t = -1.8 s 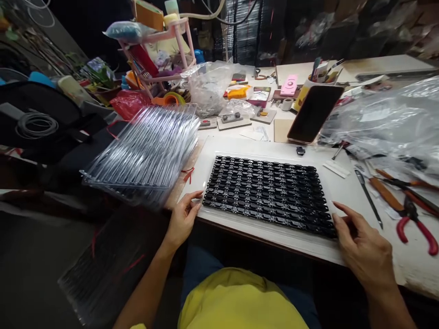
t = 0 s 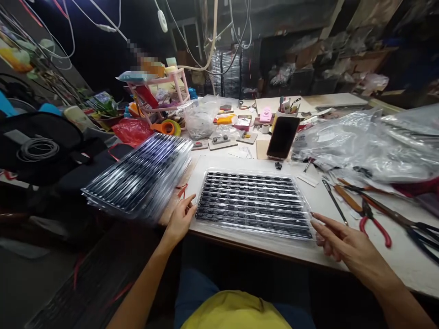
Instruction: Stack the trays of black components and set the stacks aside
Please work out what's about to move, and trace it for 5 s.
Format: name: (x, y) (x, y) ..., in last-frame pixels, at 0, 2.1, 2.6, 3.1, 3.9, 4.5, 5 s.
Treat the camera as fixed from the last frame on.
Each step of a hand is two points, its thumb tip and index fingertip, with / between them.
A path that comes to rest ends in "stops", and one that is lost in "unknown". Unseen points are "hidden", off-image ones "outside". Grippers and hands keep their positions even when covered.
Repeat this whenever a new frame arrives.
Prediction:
clear tray of black components: (252, 203) (261, 218) (251, 245) (275, 212) outside outside outside
clear ribbed plastic lid: (252, 201) (261, 216) (251, 243) (272, 212) hidden hidden hidden
left hand: (196, 204)/(196, 195) (198, 224)/(209, 208) (191, 228)/(199, 216) (243, 179)/(233, 184) outside outside outside

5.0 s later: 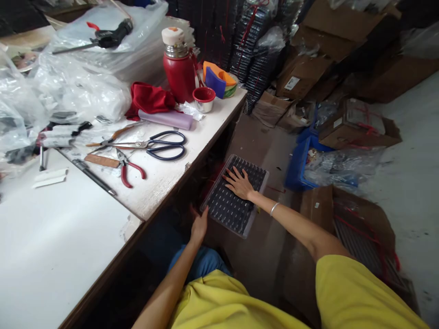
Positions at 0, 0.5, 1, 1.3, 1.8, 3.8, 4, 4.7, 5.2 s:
left hand: (210, 203)/(205, 199) (239, 209)/(233, 190) (240, 214)/(239, 194) (240, 214)/(244, 198) (244, 221)/(244, 199) unknown
right hand: (227, 185)/(223, 175) (237, 175)/(237, 168) (249, 176)/(248, 172) (257, 205)/(258, 203) (255, 205)/(255, 204) unknown

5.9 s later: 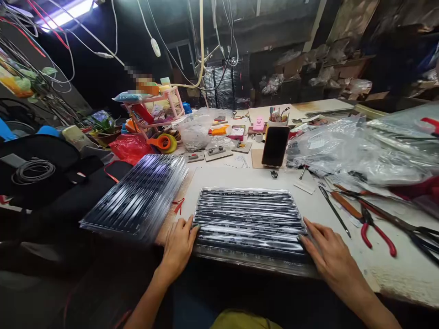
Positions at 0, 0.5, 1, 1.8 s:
clear tray of black components: (248, 224) (241, 217) stops
clear ribbed plastic lid: (248, 222) (239, 212) (137, 187) (142, 190)
left hand: (196, 223)/(195, 214) (184, 213)/(183, 200) (94, 219)/(86, 214) (185, 232)/(183, 219)
right hand: (302, 235)/(300, 218) (289, 224)/(287, 206) (311, 240)/(304, 223) (306, 251)/(300, 234)

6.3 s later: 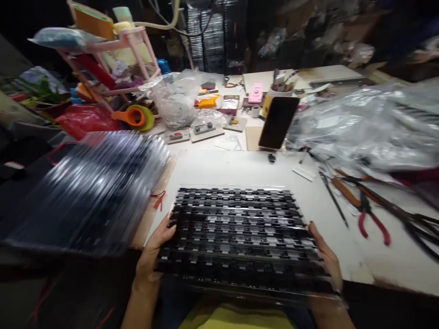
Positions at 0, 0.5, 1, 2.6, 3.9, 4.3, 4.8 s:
clear tray of black components: (240, 238) (236, 237) (240, 237) (238, 224) (232, 223) (235, 223) (238, 222)
left hand: (178, 223)/(179, 204) (178, 218)/(178, 199) (178, 223)/(178, 207) (173, 227)/(176, 206) (167, 230)/(165, 208) (172, 230)/(170, 207) (173, 226)/(175, 205)

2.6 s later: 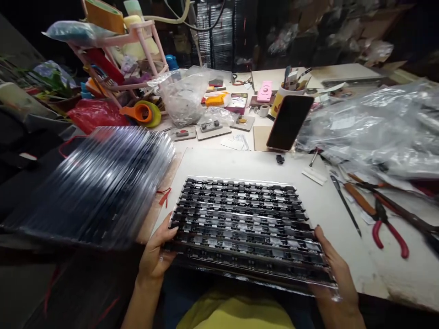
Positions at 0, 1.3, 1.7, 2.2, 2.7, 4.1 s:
clear tray of black components: (244, 226) (237, 225) (241, 225) (244, 224) (243, 222) (238, 207)
left hand: (178, 226)/(180, 204) (171, 228)/(170, 205) (176, 228)/(175, 205) (178, 224)/(180, 203) (180, 222)/(182, 208) (177, 225)/(175, 205)

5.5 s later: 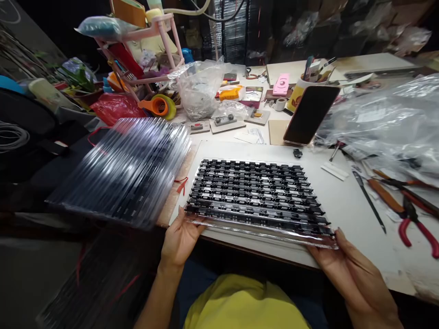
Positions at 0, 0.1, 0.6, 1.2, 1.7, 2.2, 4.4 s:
clear tray of black components: (255, 196) (254, 196) (254, 195) (258, 195) (259, 194) (261, 195) (242, 221)
left hand: (184, 205)/(195, 195) (184, 205)/(194, 196) (185, 208)/(191, 193) (187, 208)/(196, 195) (186, 208)/(198, 198) (186, 205)/(197, 205) unknown
right hand: (333, 225)/(324, 211) (333, 225)/(325, 211) (340, 227)/(328, 217) (343, 229)/(335, 218) (342, 227)/(333, 221) (336, 225)/(324, 212) (283, 276)/(264, 263)

